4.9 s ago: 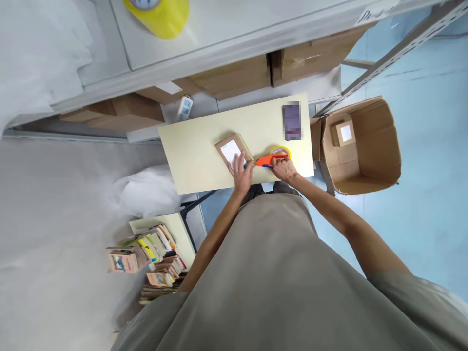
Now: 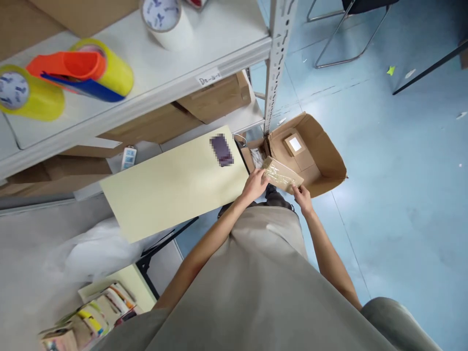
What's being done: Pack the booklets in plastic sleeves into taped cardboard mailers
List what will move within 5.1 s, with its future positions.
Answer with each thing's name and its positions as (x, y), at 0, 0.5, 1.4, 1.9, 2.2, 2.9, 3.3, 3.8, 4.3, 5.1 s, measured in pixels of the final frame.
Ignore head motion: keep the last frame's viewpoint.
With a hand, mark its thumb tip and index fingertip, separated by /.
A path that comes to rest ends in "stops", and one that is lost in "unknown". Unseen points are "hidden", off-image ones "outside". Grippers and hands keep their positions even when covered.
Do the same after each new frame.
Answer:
small taped cardboard mailer: (282, 175) (290, 174) (284, 150) (284, 150) (284, 150) hidden hidden hidden hidden hidden
tall stack of colorful books: (80, 324) (80, 324) (80, 324) (80, 324) (80, 324) (80, 324) (80, 324) (80, 324) (76, 334) (67, 345)
left hand: (267, 178)/(268, 172) (292, 166)/(294, 161) (266, 184)/(266, 179) (231, 198)/(230, 190) (189, 232)/(185, 224) (106, 342)/(112, 330) outside outside outside outside/(126, 343)

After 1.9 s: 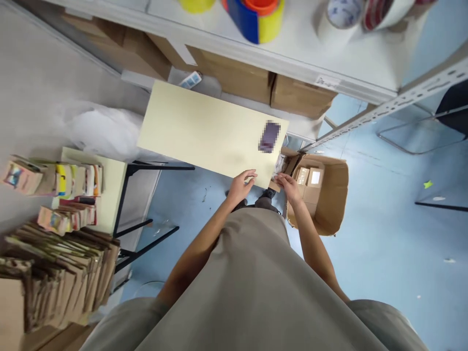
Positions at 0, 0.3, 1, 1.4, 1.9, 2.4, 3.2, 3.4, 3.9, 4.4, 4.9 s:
red paperback book: hidden (75, 211) (75, 211) (75, 211) (75, 211) (75, 211) (75, 211) (75, 211) (75, 211) (89, 208) (88, 209)
small stack of peach booklets: (57, 218) (57, 218) (57, 218) (57, 218) (57, 218) (57, 218) (56, 220) (57, 217) (54, 220) (75, 214) (75, 214)
tall stack of colorful books: (44, 178) (44, 178) (44, 178) (44, 178) (44, 178) (31, 181) (20, 184) stops
left hand: (252, 179)/(256, 172) (204, 177)/(205, 169) (66, 206)/(76, 201) (20, 208)/(30, 205) (22, 211)/(29, 207) (17, 207)/(23, 204) (38, 226)/(61, 221) (42, 223)/(65, 220) unknown
right hand: (277, 174)/(277, 176) (227, 168)/(232, 167) (25, 182)/(58, 179) outside/(9, 175) outside outside (34, 232)/(52, 221) (33, 229)/(53, 219) (39, 230)/(60, 217) (68, 210)/(92, 206) (89, 210)/(95, 201)

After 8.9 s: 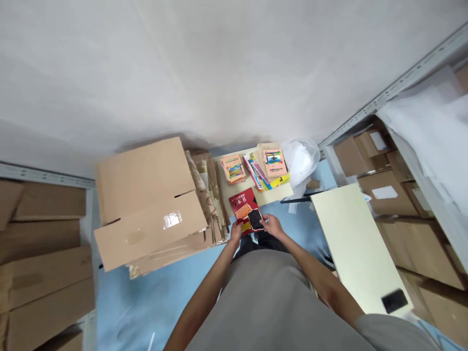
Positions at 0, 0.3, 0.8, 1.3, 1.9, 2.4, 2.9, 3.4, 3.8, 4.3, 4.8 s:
red paperback book: (246, 212) (269, 216) (387, 222) (451, 258) (451, 270) (456, 268) (437, 250) (438, 258) (449, 259) (463, 269) outside
left hand: (245, 220)/(245, 220) (262, 222)/(261, 223) (368, 218)/(358, 210) (436, 250)/(419, 240) (423, 272)/(428, 264) (432, 248)/(410, 242) (419, 252)/(410, 246) (411, 242)/(401, 226) (426, 242)/(405, 233) (428, 243)/(416, 234) (437, 243)/(427, 233)
right hand: (260, 220)/(259, 222) (283, 231)/(282, 229) (383, 245)/(368, 239) (436, 279)/(415, 268) (440, 268)/(422, 263) (456, 277)/(433, 265) (426, 254)/(410, 245) (444, 268)/(423, 259) (452, 272)/(427, 258) (461, 279)/(443, 266) (464, 282)/(457, 270)

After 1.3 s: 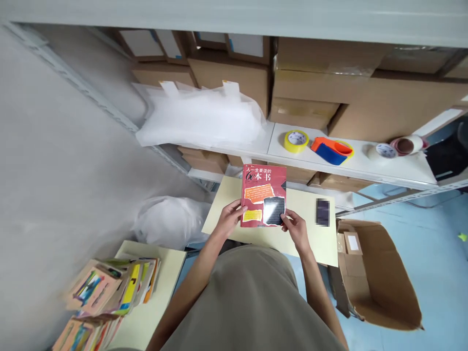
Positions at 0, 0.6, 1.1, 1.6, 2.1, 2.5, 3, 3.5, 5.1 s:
red paperback book: (263, 196) (276, 201) (267, 205) (260, 197) (264, 205) (260, 205) (261, 212) (264, 212) (255, 213)
left hand: (249, 206)/(249, 200) (275, 217)/(274, 204) (249, 206)/(252, 205) (260, 207)/(259, 204) (254, 202)/(247, 193) (244, 204)/(244, 203) (241, 208)/(238, 205) (239, 205)/(235, 201) (240, 211)/(238, 206)
right hand: (282, 214)/(280, 210) (278, 201)/(276, 204) (276, 207)/(272, 206) (262, 204)/(263, 198) (273, 203)/(270, 203) (275, 203)/(269, 201) (272, 211)/(269, 204) (277, 209)/(279, 194) (268, 212)/(268, 209)

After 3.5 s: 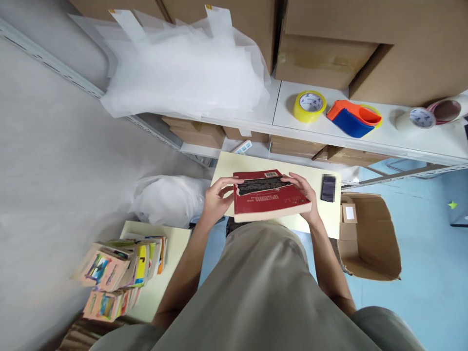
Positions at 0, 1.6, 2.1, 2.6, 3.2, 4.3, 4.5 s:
red paperback book: (269, 195) (258, 194) (239, 180) (233, 177) stops
translucent white plastic sleeve: hidden hidden hidden hidden (193, 92) (197, 120) (226, 152)
left hand: (241, 190)/(237, 185) (242, 193)/(239, 186) (225, 184)/(225, 180) (223, 176)/(224, 174) (190, 101)/(188, 88) (176, 126)/(172, 113) (195, 145)/(189, 140)
right hand: (286, 194)/(287, 176) (273, 193)/(272, 188) unknown

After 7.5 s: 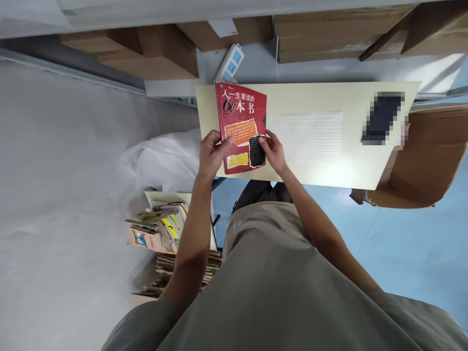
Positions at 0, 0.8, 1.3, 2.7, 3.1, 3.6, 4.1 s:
red paperback book: (242, 128) (322, 135) (319, 135) (317, 138) (318, 146) (258, 144) (219, 121)
translucent white plastic sleeve: (303, 137) (303, 137) (291, 136) (318, 136) (319, 144) (255, 143) (213, 120)
left hand: (233, 137)/(225, 143) (303, 146)/(301, 145) (259, 148)/(250, 144) (308, 143)/(298, 142) (315, 152)/(299, 151) (243, 150)/(242, 146) (208, 132)/(210, 126)
right hand: (261, 137)/(258, 130) (336, 139)/(336, 144) (333, 140)/(333, 141) (332, 143)/(332, 144) (331, 148)/(334, 153) (276, 150)/(282, 149) unknown

